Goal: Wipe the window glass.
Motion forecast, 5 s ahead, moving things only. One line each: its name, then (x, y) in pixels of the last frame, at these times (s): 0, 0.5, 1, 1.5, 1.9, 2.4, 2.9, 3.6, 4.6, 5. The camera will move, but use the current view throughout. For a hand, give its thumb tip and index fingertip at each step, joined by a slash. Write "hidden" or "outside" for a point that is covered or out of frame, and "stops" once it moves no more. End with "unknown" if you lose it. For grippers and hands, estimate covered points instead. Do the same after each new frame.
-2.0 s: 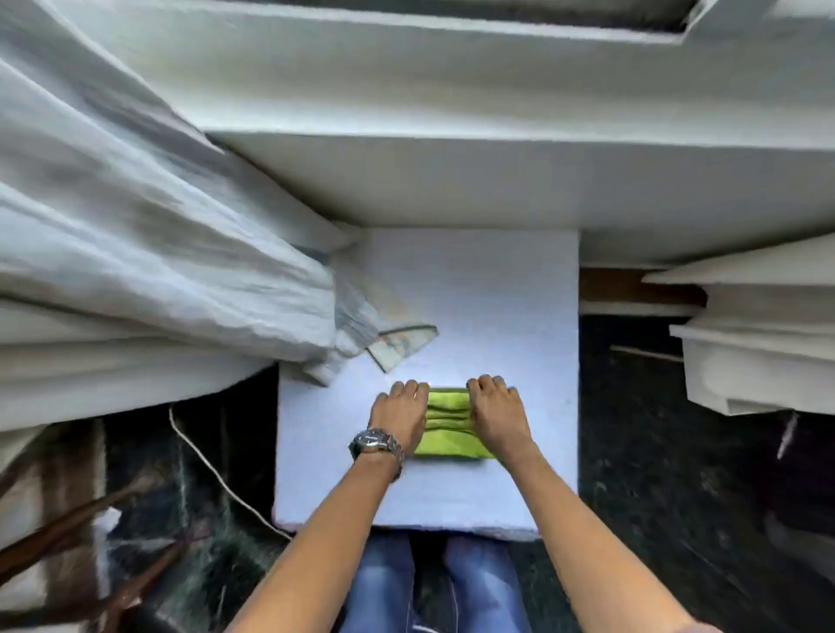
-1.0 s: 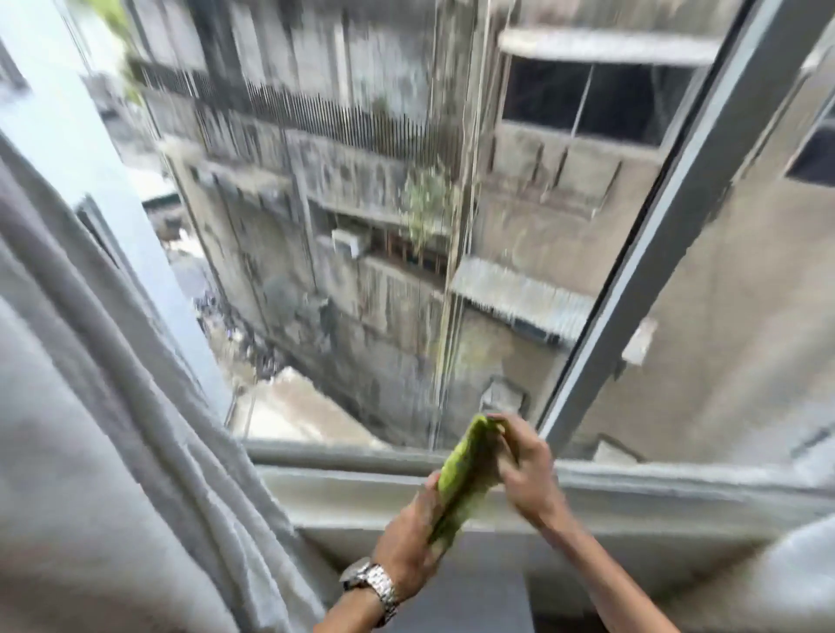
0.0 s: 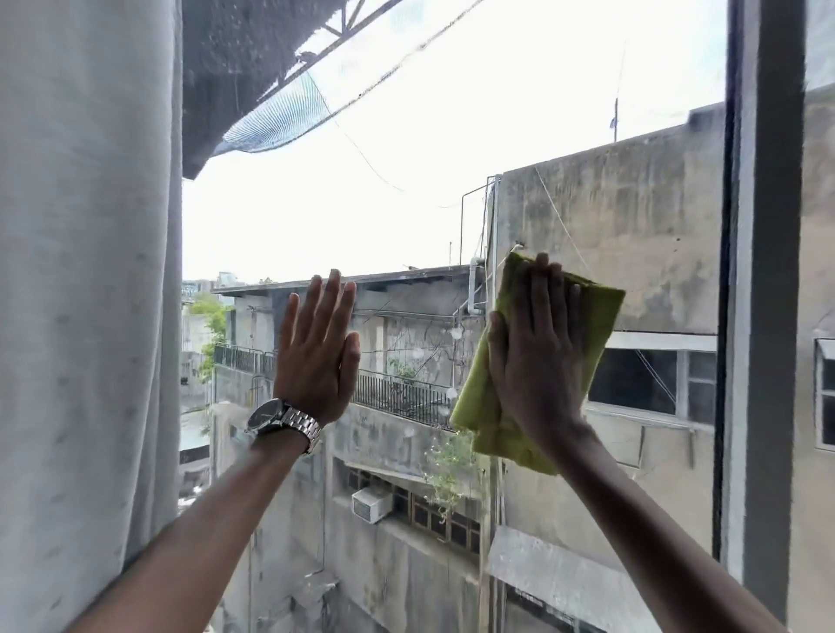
yellow-green rag: (538, 362) (518, 502) (486, 441) (513, 368) (524, 361) (483, 463) (529, 199) (458, 289) (487, 367) (577, 441)
right hand: (501, 313)/(531, 267) (478, 486)/(452, 440) (428, 431)/(412, 377) (471, 331)/(510, 279) (472, 363)/(441, 320) (426, 494)/(383, 464) (472, 188)/(471, 131) (398, 300)/(383, 248) (420, 394)/(391, 350) (519, 470)/(474, 438)

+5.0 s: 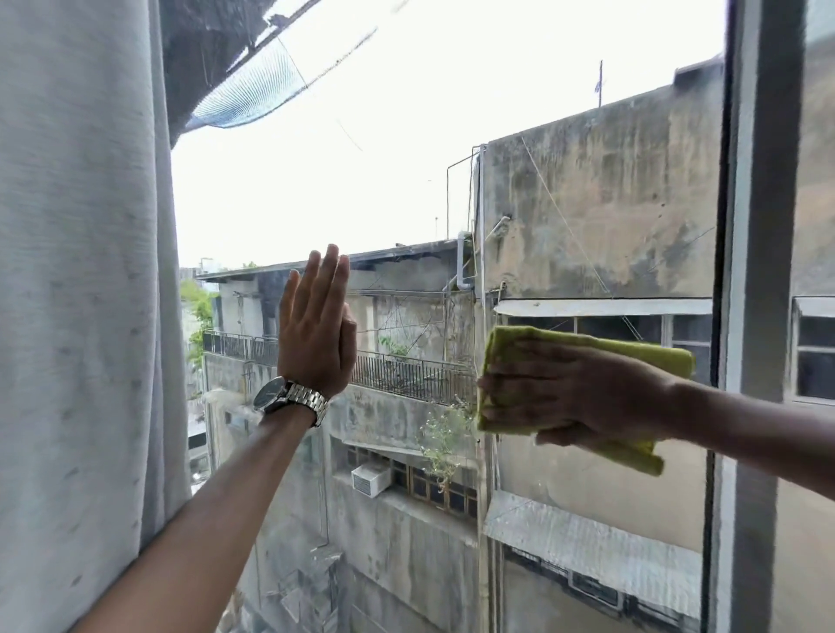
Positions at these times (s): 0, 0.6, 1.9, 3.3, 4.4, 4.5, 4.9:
yellow-green rag: (581, 394) (569, 438) (527, 371) (548, 412) (595, 419) (613, 392) (569, 331)
right hand: (524, 425)/(481, 397) (510, 442)/(486, 398) (479, 346)/(487, 296) (491, 428)/(463, 383) (540, 436)/(505, 404) (569, 403)/(535, 371) (524, 326)/(498, 289)

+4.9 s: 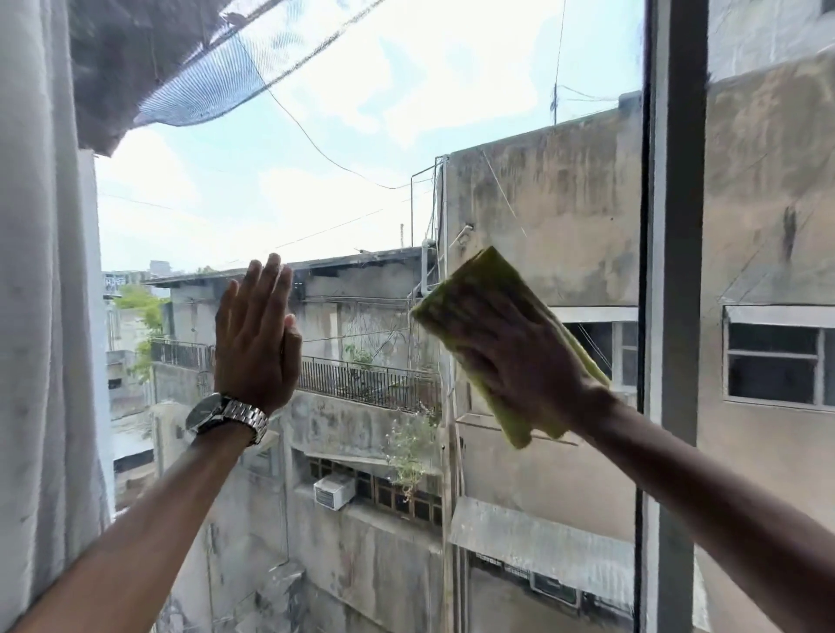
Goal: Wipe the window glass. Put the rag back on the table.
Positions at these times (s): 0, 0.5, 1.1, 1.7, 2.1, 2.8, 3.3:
yellow-green rag: (509, 345) (466, 421) (520, 410) (371, 383) (420, 462) outside hidden
left hand: (287, 319)/(280, 269) (285, 318)/(279, 268) (287, 320)/(280, 272) (235, 373)/(241, 352) (436, 537)/(425, 525) unknown
right hand: (468, 340)/(441, 304) (418, 433)/(374, 409) (467, 424)/(443, 375) (330, 392)/(300, 352) (354, 419)/(368, 395) outside unknown

